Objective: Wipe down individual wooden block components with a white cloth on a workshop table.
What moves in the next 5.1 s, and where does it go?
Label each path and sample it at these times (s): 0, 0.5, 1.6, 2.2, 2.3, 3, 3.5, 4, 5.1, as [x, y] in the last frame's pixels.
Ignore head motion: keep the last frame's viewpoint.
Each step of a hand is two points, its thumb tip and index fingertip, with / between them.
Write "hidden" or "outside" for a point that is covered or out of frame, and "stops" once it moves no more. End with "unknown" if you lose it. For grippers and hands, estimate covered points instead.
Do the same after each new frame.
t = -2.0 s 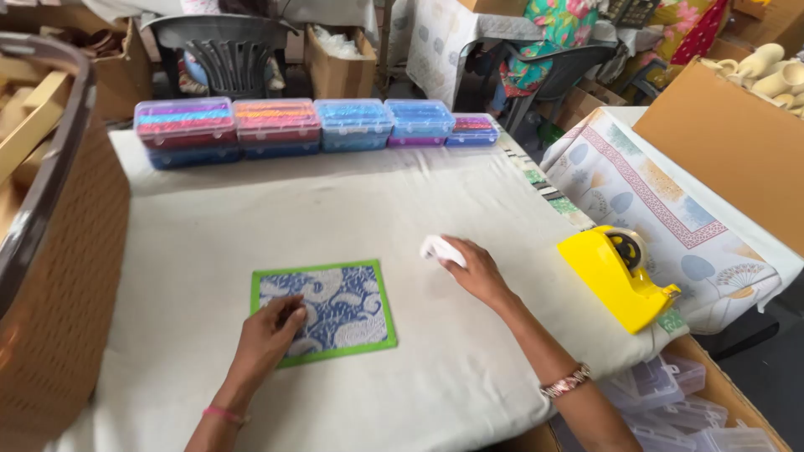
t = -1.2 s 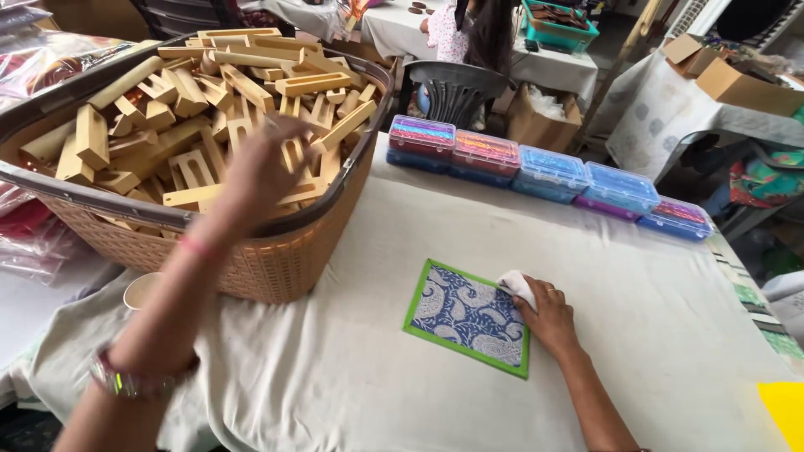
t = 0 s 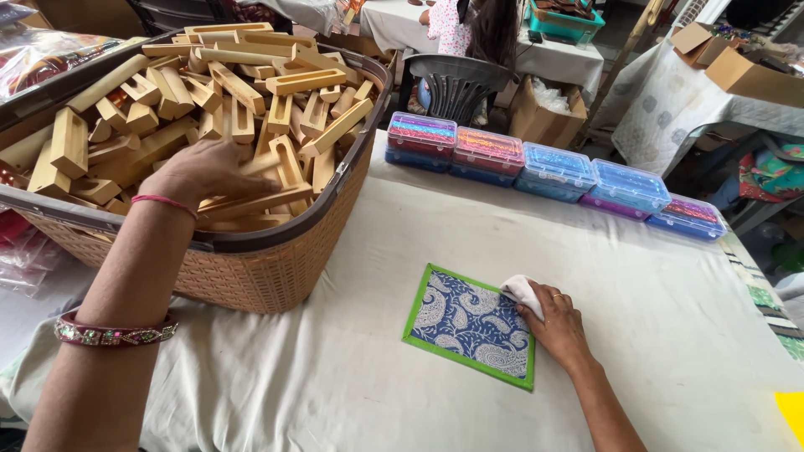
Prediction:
slotted wooden block: hidden hidden hidden hidden hidden hidden [124, 16] [446, 230] [403, 276]
left hand: [273, 179]/[247, 180] [201, 106]/[186, 106] [171, 98]/[172, 75] [125, 88]/[96, 88] [158, 97]/[122, 95] [170, 116]/[158, 107] [67, 25]/[61, 16] [461, 230]/[465, 208] [448, 230]/[432, 239]

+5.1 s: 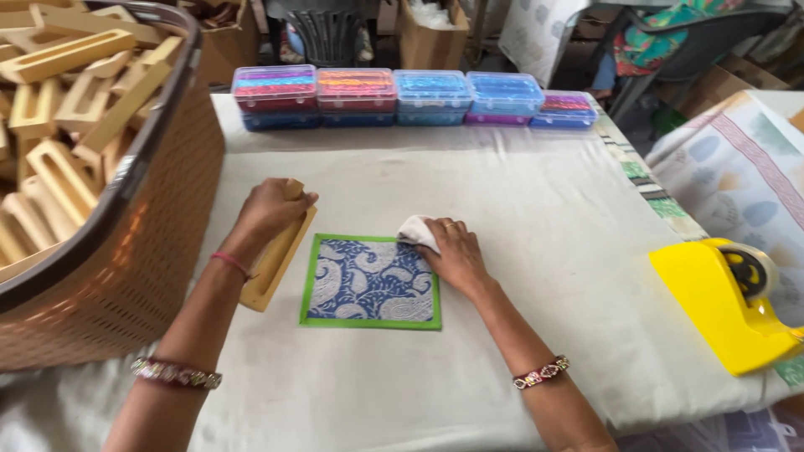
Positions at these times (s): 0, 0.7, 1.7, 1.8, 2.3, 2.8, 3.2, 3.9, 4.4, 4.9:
slotted wooden block: hidden hidden hidden outside outside outside outside [212, 242] [224, 243] [234, 244]
slotted wooden block: hidden hidden hidden hidden hidden outside outside [65, 212] [240, 209] [188, 256]
left hand: [318, 194]/[306, 207] outside outside outside outside outside outside [226, 261]/[194, 239] [255, 225]/[217, 191] [244, 272]/[238, 241]

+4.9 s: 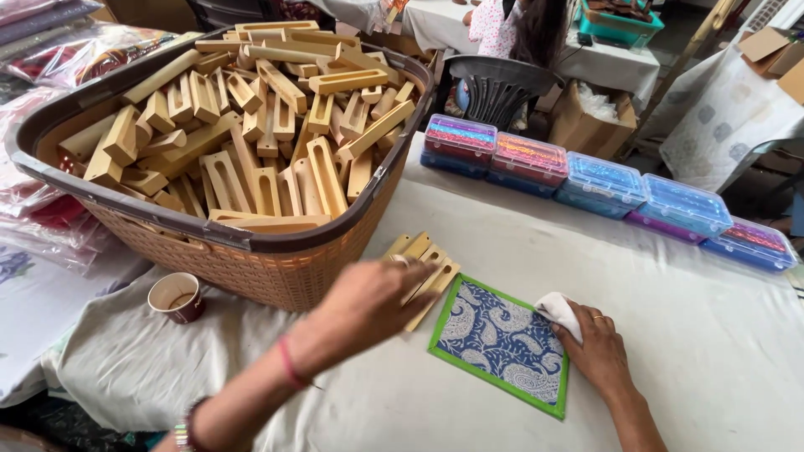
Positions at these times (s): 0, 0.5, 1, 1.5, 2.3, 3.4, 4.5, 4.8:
slotted wooden block: [432, 294] [432, 294] [432, 294] [432, 294] [432, 294] [432, 294] [436, 294] [464, 303]
slotted wooden block: hidden hidden hidden hidden [150, 64] [353, 271] stops
slotted wooden block: hidden hidden hidden hidden [190, 83] [383, 245] stops
left hand: [433, 294]/[431, 265] [282, 186]/[268, 183] [269, 121]/[233, 64] [222, 147]/[217, 116] [172, 77]/[176, 74] [419, 283]/[414, 270] [420, 327]/[406, 317] [447, 316]/[446, 321]

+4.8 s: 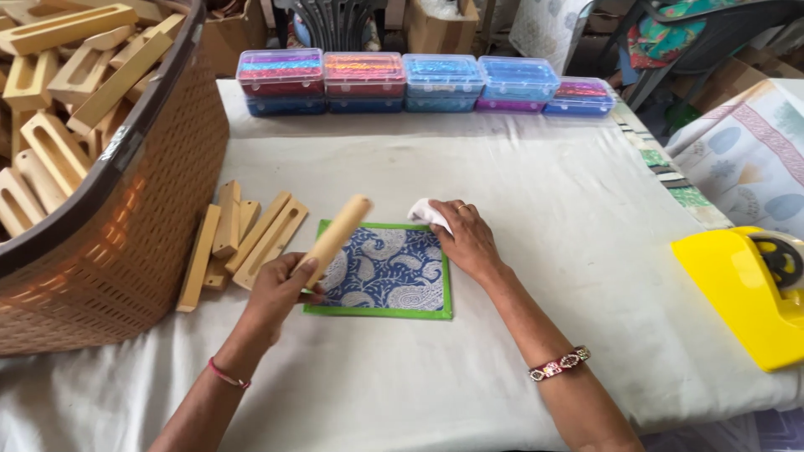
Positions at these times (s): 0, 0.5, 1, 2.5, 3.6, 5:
white cloth: [427, 213] [368, 244] [365, 241] [400, 232] [353, 252] [361, 250]
slotted wooden block: [332, 244] [405, 233] [402, 233] [386, 256] [405, 237] [411, 240]
left hand: [313, 263]/[318, 268] [366, 270]/[373, 253] [373, 273]/[371, 242] [368, 279]/[358, 239] [351, 263]/[362, 259] [360, 269]/[342, 224]
right hand: [435, 231]/[432, 206] [381, 266]/[364, 235] [386, 260]/[366, 235] [403, 234]/[400, 214] [356, 272]/[352, 242] [360, 260]/[358, 237]

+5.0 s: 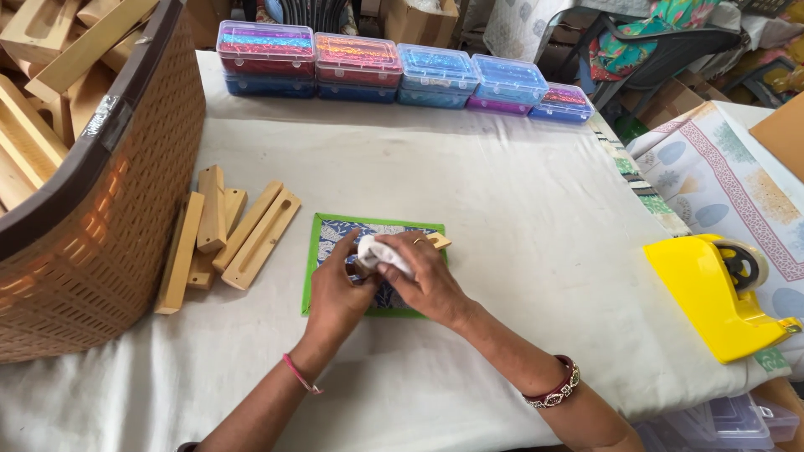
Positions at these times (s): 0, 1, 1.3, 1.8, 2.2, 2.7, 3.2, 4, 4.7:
white cloth: [381, 255] [432, 258] [409, 257] [418, 252] [409, 250] [411, 227] [367, 257] [423, 229] [402, 252]
slotted wooden block: [421, 245] [395, 258] [398, 251] [400, 252] [380, 255] [382, 252] [404, 238] [397, 255] [396, 248]
left hand: [373, 274]/[355, 226] [379, 280]/[382, 244] [381, 281]/[382, 246] [381, 285]/[380, 244] [377, 275]/[357, 225] [366, 281]/[348, 224] [358, 287]/[355, 226] [383, 297]/[376, 241] [382, 294]/[372, 238]
right hand: [380, 266]/[378, 240] [428, 250]/[428, 236] [404, 263]/[405, 252] [420, 252]/[420, 245] [415, 246]/[408, 231] [420, 248]/[405, 229] [383, 288]/[357, 275] [426, 243]/[420, 238] [407, 257]/[402, 251]

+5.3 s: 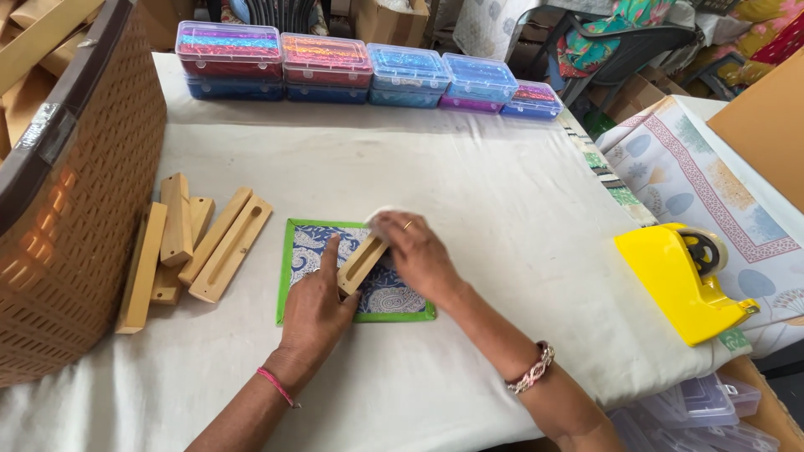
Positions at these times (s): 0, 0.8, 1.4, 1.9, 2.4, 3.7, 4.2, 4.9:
white cloth: [381, 221] [401, 227] [375, 255] [397, 216] [355, 246] [388, 225] [391, 224] [404, 230]
slotted wooden block: [363, 260] [375, 254] [380, 236] [370, 249] [367, 232] [361, 265] [363, 266] [374, 271]
left hand: [353, 298]/[328, 236] [363, 302]/[351, 243] [361, 299]/[340, 235] [363, 285]/[346, 260] [355, 281]/[340, 268] [332, 245]/[368, 265] [344, 247]/[364, 277] [359, 258]/[377, 281]
right hand: [394, 245]/[375, 221] [408, 238]/[395, 232] [394, 264]/[375, 258] [405, 234]/[392, 212] [375, 270]/[351, 247] [389, 234]/[382, 204] [385, 233]/[381, 206] [404, 220]/[399, 200]

